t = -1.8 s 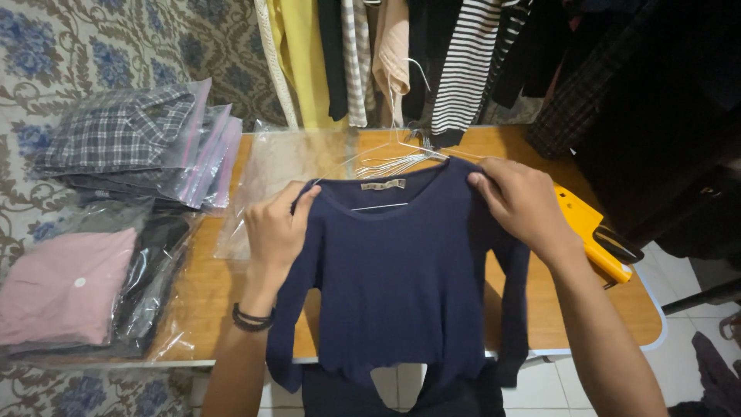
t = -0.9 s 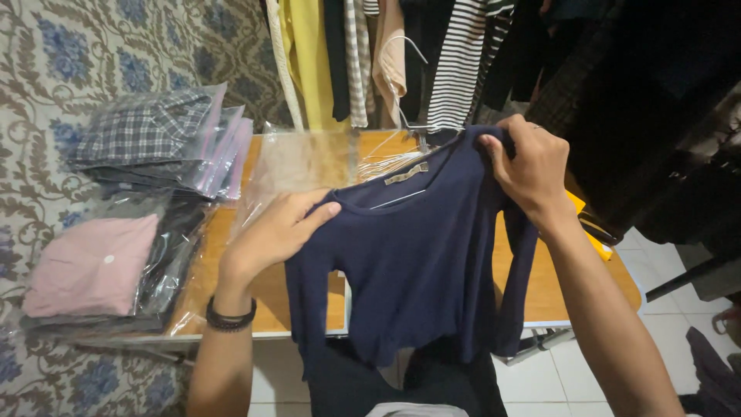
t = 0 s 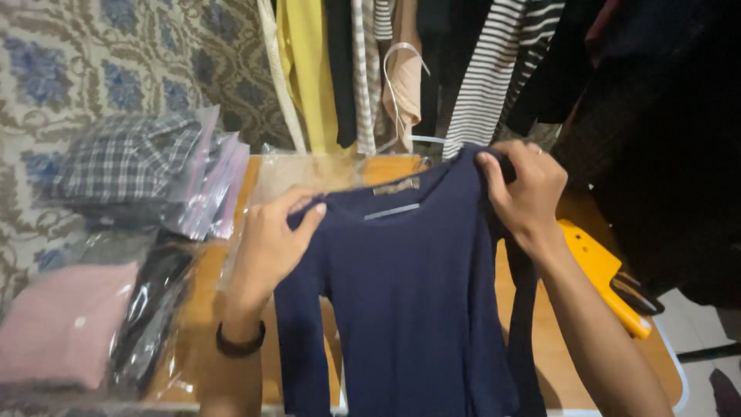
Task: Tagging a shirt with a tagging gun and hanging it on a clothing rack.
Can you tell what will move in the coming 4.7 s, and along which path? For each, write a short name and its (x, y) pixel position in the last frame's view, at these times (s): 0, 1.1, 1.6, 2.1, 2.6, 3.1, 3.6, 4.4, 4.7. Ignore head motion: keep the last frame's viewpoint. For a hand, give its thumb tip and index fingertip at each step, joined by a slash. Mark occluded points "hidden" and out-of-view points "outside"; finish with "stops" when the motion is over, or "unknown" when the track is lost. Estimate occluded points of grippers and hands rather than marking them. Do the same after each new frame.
navy long-sleeve shirt on wire hanger: (411, 290) (350, 137) (327, 91) (322, 69) outside outside outside outside outside
yellow top: (306, 81) (306, 81) (306, 81) (306, 81) (306, 81) (306, 81) (315, 30) outside outside
black long-sleeve top: (339, 75) (339, 75) (339, 75) (339, 75) (339, 75) outside outside outside outside
grey and white checked top: (366, 75) (366, 75) (366, 75) (366, 75) (366, 75) (366, 75) (366, 75) (366, 75) outside
left hand: (319, 208)/(313, 196) (282, 146)/(294, 145) (261, 113)/(275, 122) (346, 104)/(343, 61) outside outside outside outside outside
right hand: (482, 156)/(492, 155) (445, 59)/(454, 27) (307, 75)/(356, 67) (334, 51)/(337, 2) outside outside outside outside outside

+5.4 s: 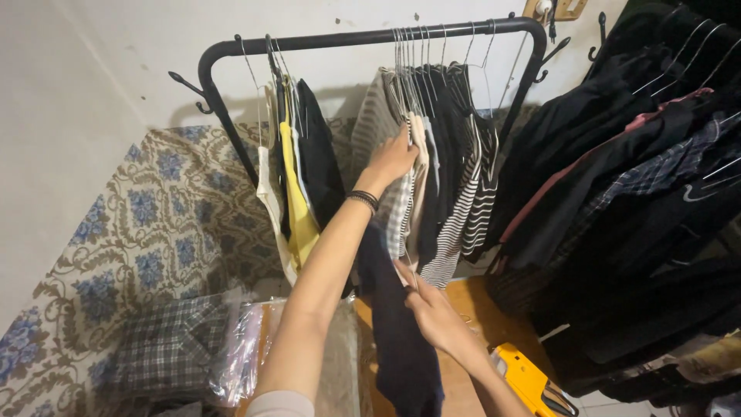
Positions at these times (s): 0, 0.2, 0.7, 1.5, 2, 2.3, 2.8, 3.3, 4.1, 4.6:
navy long-sleeve shirt on wire hanger: (396, 324) (376, 284) (330, 181) (324, 195) (328, 197) (329, 189) (327, 190) (314, 174) stops
yellow top: (298, 203) (298, 203) (298, 203) (298, 203) (253, 219) (260, 210) (263, 200) stops
light blue top: (300, 162) (300, 162) (300, 162) (300, 162) (236, 120) (254, 122) (267, 118) (243, 134) stops
black long-sleeve top: (323, 168) (323, 168) (323, 168) (286, 181) (303, 183) stops
grey and white checked top: (388, 180) (385, 186) (345, 206) (345, 206) (345, 206) (345, 206) (345, 206) (347, 202) (308, 175) (308, 175)
peach top: (419, 180) (410, 174) (383, 162) (383, 162) (383, 162) (383, 162) (383, 162) (382, 179) (381, 184) (370, 193)
black top with thin-striped sleeves: (456, 214) (434, 195) stops
left hand: (414, 146)/(405, 120) (402, 132)/(384, 115) (297, 165)/(279, 139) (296, 175)/(286, 140) (287, 155)/(263, 140) (280, 173)/(258, 141) (301, 157)/(287, 133) (322, 166)/(309, 147) (339, 178)/(329, 156) (340, 181)/(330, 156)
right hand: (413, 300)/(399, 262) (388, 244)/(376, 211) (339, 121)/(332, 88) (311, 119)/(313, 102) (323, 125)/(329, 116) (319, 139)/(344, 122) (318, 149)/(330, 142) (368, 153)/(371, 146) (377, 158)/(381, 147) (364, 148)/(370, 130)

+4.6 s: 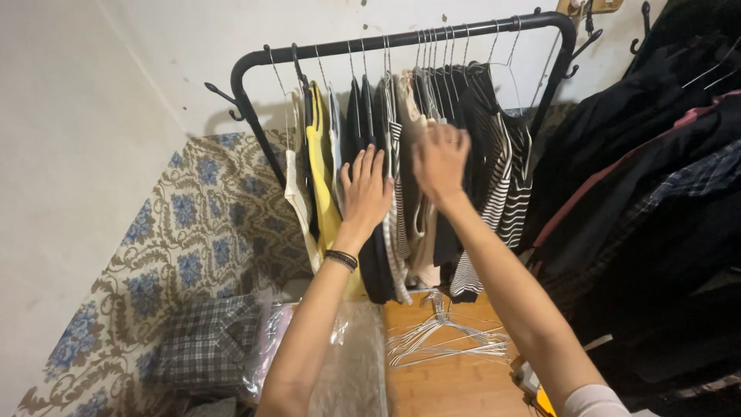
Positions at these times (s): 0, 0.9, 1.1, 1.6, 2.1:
black top with thin-striped sleeves: (492, 203) (483, 221) (476, 225) stops
black top with wide-spaced white stripes: (516, 197) (506, 215) (499, 218) (505, 219) (504, 224)
left hand: (391, 179)/(380, 152) (447, 186)/(441, 154) (447, 176)/(440, 149) (437, 171)/(427, 160) (445, 175)/(438, 160)
right hand: (417, 144)/(424, 125) (482, 127)/(479, 120) (482, 132)/(482, 119) (485, 140)/(484, 131) (492, 142)/(494, 130)

